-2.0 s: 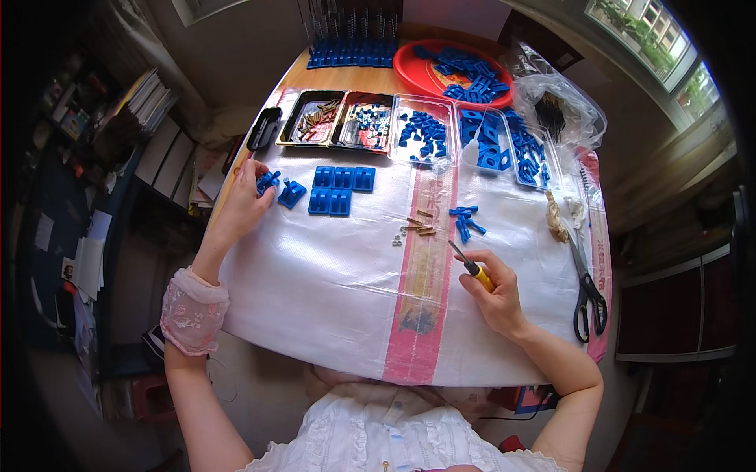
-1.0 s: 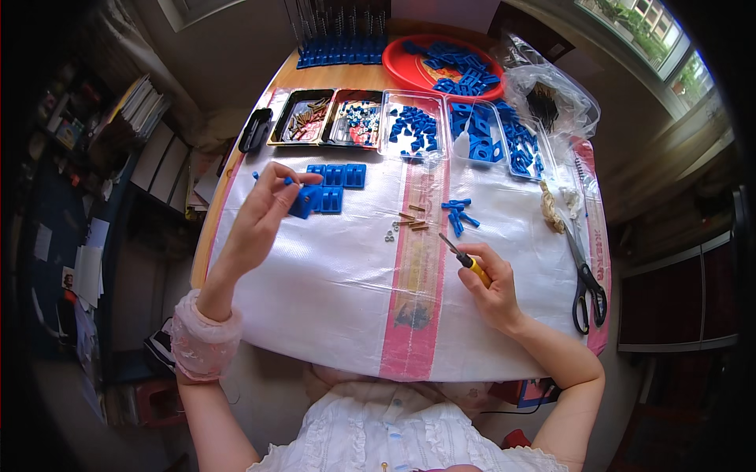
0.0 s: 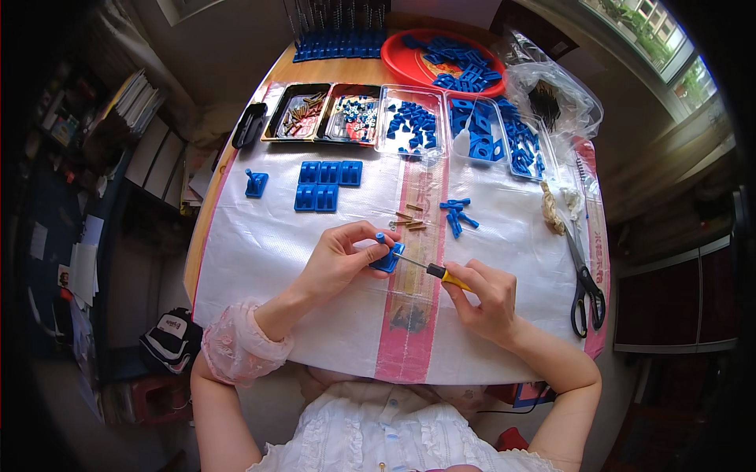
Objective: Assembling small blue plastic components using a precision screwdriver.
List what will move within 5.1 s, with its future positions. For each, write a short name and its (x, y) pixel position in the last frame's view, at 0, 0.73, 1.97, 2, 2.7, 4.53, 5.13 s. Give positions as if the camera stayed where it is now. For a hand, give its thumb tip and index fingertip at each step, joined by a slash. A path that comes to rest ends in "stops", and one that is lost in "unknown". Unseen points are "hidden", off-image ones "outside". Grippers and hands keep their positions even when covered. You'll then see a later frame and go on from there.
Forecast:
yellow-handled screwdriver: (439, 273) (436, 285) (439, 280) (440, 279) (433, 285) hidden (430, 286)
blue plastic base with lever: (387, 256) (386, 270) (302, 193) (291, 187) (278, 186) (304, 175) (304, 174)
blue plastic base with lever: (256, 184) (256, 184) hidden hidden hidden (286, 175) (285, 176)
blue plastic base: (306, 197) (306, 197) (306, 197) (306, 197) (306, 197) (306, 197) (325, 200)
left hand: (387, 245)/(394, 242) (389, 255)/(394, 257) (315, 197)/(314, 191) (296, 188)/(294, 182) (272, 179)/(273, 169) (297, 190)/(295, 158) (328, 222)/(324, 194)

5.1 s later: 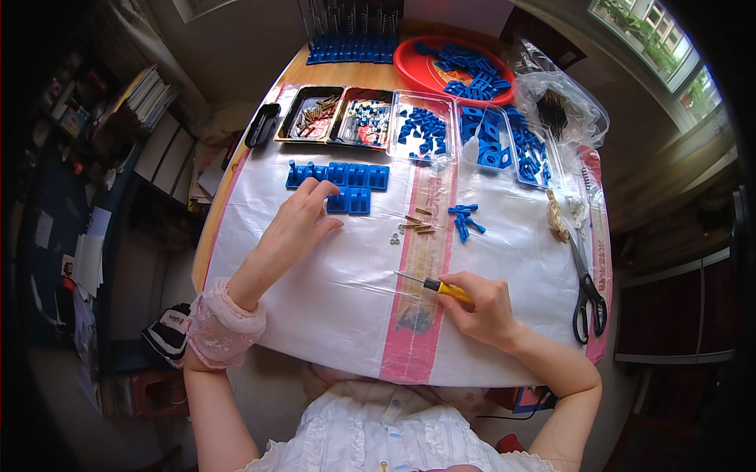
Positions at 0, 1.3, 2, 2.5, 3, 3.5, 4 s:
yellow-handled screwdriver: (438, 287) (511, 204) (503, 216) stops
blue plastic base: (359, 201) (362, 213) (358, 223) (412, 273) (415, 264) stops
small blue plastic lever: hidden hidden hidden (478, 232) (468, 254) (424, 254) (419, 259)
left hand: (339, 223)/(335, 195) (360, 229)/(360, 200) (341, 237)/(353, 217) (393, 284)/(410, 258) (408, 275)/(414, 252) stops
right hand: (442, 297)/(446, 280) (511, 226)/(518, 214) (484, 243)/(479, 222) (487, 242)/(482, 221) (473, 259)/(470, 244) (430, 257)/(424, 240) (426, 261)/(420, 247)

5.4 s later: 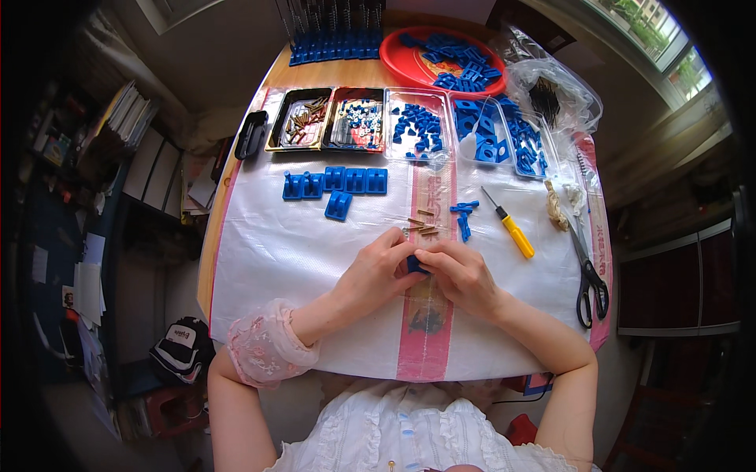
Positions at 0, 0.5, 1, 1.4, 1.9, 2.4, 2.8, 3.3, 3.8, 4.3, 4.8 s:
blue plastic base: (416, 264) (418, 267) (415, 268) (414, 266) (413, 268) (413, 267) (413, 266) (427, 271) (419, 246) (416, 244) (423, 259)
small blue plastic lever: hidden (423, 258) hidden hidden hidden hidden hidden (427, 257) (406, 227) (405, 223) (419, 239)
left hand: (419, 276)/(420, 255) (423, 282)/(430, 251) (422, 280)/(430, 254) (423, 279)/(429, 254) (422, 280)/(425, 260) (421, 278)/(423, 261) (425, 279)/(423, 263) (421, 274)/(430, 265) (407, 233)/(421, 233) (404, 230)/(419, 228) (414, 244)/(431, 243)
right hand: (433, 268)/(422, 255) (431, 262)/(432, 255) (432, 271)/(431, 263) (432, 271)/(428, 262) (429, 278)/(425, 268) (428, 278)/(427, 268) (429, 274)/(427, 266) (443, 241)/(444, 231) (448, 242)/(449, 237) (448, 249)/(451, 246) (452, 246)/(440, 238)

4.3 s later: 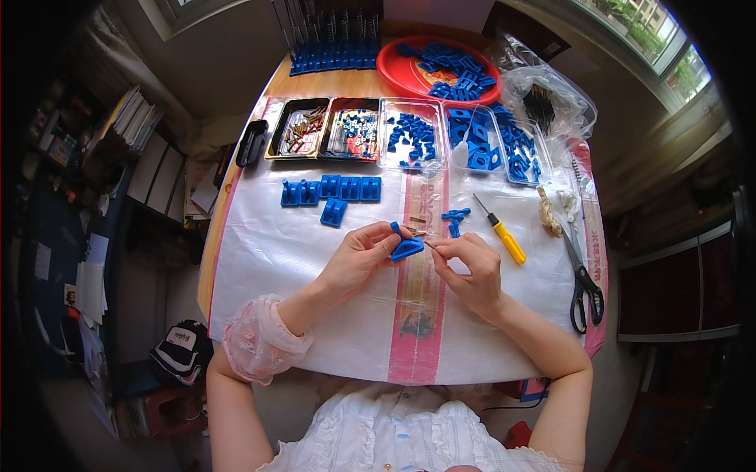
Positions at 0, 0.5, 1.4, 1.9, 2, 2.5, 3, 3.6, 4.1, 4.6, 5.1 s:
blue plastic base: (408, 249) (414, 264) (421, 300) (420, 298) (420, 298) (419, 298) (419, 272) (415, 253) stops
small blue plastic lever: (397, 229) (410, 244) (423, 288) (422, 288) (423, 288) (422, 288) (413, 267) hidden hidden hidden hidden
brass screw: (429, 244) (427, 248) hidden hidden hidden hidden (428, 262) hidden hidden hidden hidden
left hand: (396, 236)/(410, 234) (406, 250)/(422, 248) (420, 282)/(437, 279) (413, 284)/(432, 278) (416, 284)/(432, 278) (413, 286)/(429, 280) (421, 274)/(432, 262) (411, 259)/(424, 244) stops
right hand: (439, 255)/(441, 251) (443, 251)/(431, 244) (420, 277)/(418, 276) (418, 277)/(416, 275) (418, 276)/(416, 275) (417, 278)/(415, 276) (432, 256)/(432, 252) stops

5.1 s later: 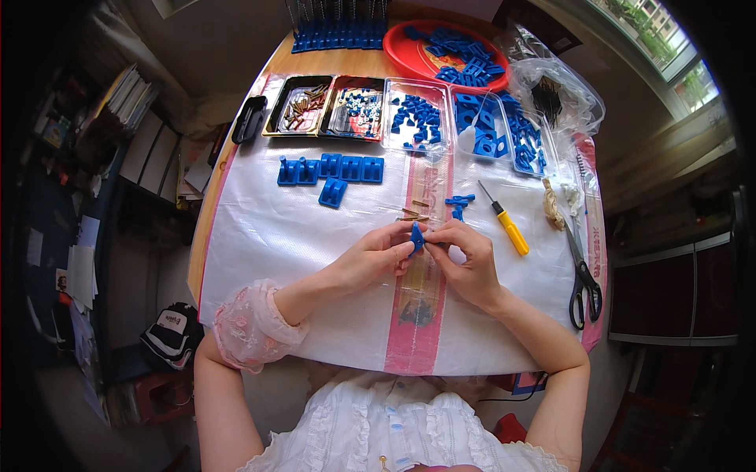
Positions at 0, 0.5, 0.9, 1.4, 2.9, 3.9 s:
right hand: (430, 246)/(429, 237) (431, 247)/(428, 236) (430, 246)/(428, 236) (431, 246)/(429, 236) (438, 251)/(438, 240) (419, 270)/(434, 240)

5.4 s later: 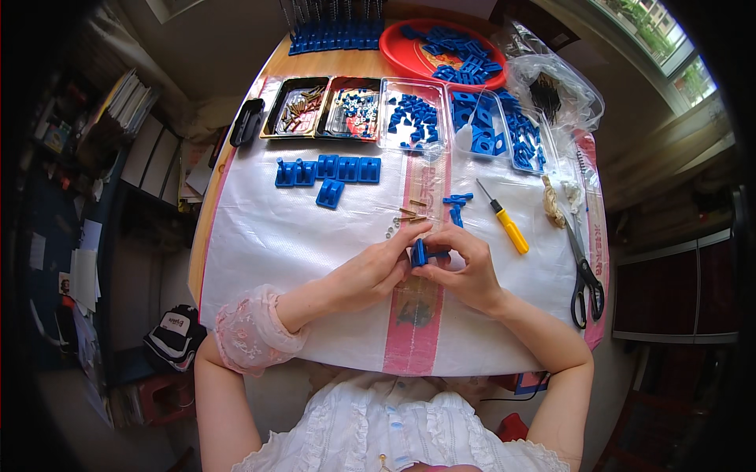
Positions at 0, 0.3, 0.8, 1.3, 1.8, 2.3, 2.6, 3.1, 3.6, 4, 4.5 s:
yellow-handled screwdriver: (502, 216) (502, 216) (502, 216) (502, 216) (502, 216) (502, 216) (502, 216) (502, 216) (502, 216) (490, 198) (506, 207)
blue plastic base: (419, 253) (415, 274) (408, 281) (407, 278) (405, 287) (405, 289) (410, 283) (416, 261) (418, 242) (418, 236) (424, 239)
small blue plastic lever: (438, 253) (432, 273) (424, 280) hidden hidden hidden hidden hidden (429, 225) (426, 215) (424, 219)
small metal nut: hidden (399, 247) (401, 247) (415, 259) (415, 266) (418, 270) (416, 265) hidden hidden hidden hidden
left hand: (403, 261)/(428, 220) (388, 227)/(395, 214) (398, 249)/(400, 240) (409, 260)/(414, 257) (409, 270)/(412, 267) (410, 269)/(414, 270) (413, 263)/(418, 266) (417, 271)/(426, 259) (405, 224)/(426, 232) (405, 222)/(426, 227) (413, 234)/(430, 231)
right hand: (420, 270)/(425, 244) (419, 288)/(418, 263) (415, 295)/(414, 272) (414, 294)/(421, 278) (414, 300)/(426, 292) (412, 299)/(430, 293) (413, 296)/(431, 288) (418, 284)/(429, 261) (436, 245)/(445, 212) (483, 218)/(496, 206) (507, 214)/(516, 211)

